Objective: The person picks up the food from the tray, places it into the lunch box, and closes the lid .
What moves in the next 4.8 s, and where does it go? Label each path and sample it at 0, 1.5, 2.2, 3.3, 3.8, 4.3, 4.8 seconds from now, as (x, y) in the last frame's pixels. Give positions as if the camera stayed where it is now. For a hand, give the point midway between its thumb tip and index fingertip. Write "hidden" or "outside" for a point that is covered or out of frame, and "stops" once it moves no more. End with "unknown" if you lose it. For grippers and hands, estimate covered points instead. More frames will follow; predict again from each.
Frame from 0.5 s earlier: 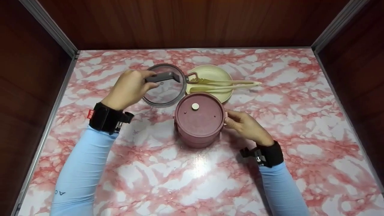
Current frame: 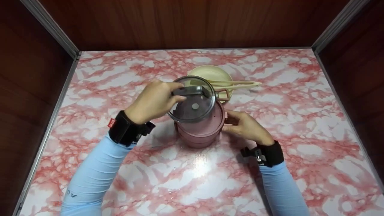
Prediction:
transparent gray lunch box lid with handle: (191, 99) (202, 113) stops
left hand: (190, 91) (202, 103) (189, 104) (183, 105) stops
right hand: (221, 118) (238, 111) (224, 109) (226, 108) stops

